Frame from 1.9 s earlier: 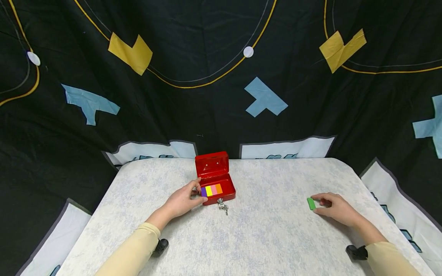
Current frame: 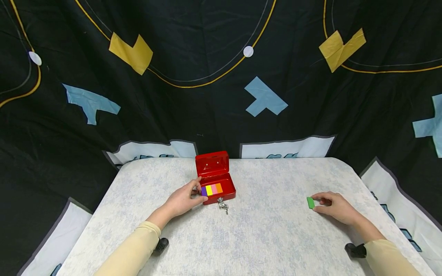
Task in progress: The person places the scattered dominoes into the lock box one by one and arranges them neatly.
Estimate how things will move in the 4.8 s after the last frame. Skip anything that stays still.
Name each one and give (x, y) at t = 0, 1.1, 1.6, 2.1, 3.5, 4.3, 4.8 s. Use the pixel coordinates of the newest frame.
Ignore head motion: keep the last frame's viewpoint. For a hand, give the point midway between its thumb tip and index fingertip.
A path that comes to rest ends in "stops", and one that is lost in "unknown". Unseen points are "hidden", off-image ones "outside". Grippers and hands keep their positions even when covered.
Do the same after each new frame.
green domino: (311, 202) (293, 192) (277, 188) (260, 185) (236, 183) (229, 183) (227, 183)
right hand: (305, 201) (288, 192) (272, 188) (256, 184) (233, 183) (226, 183) (223, 183)

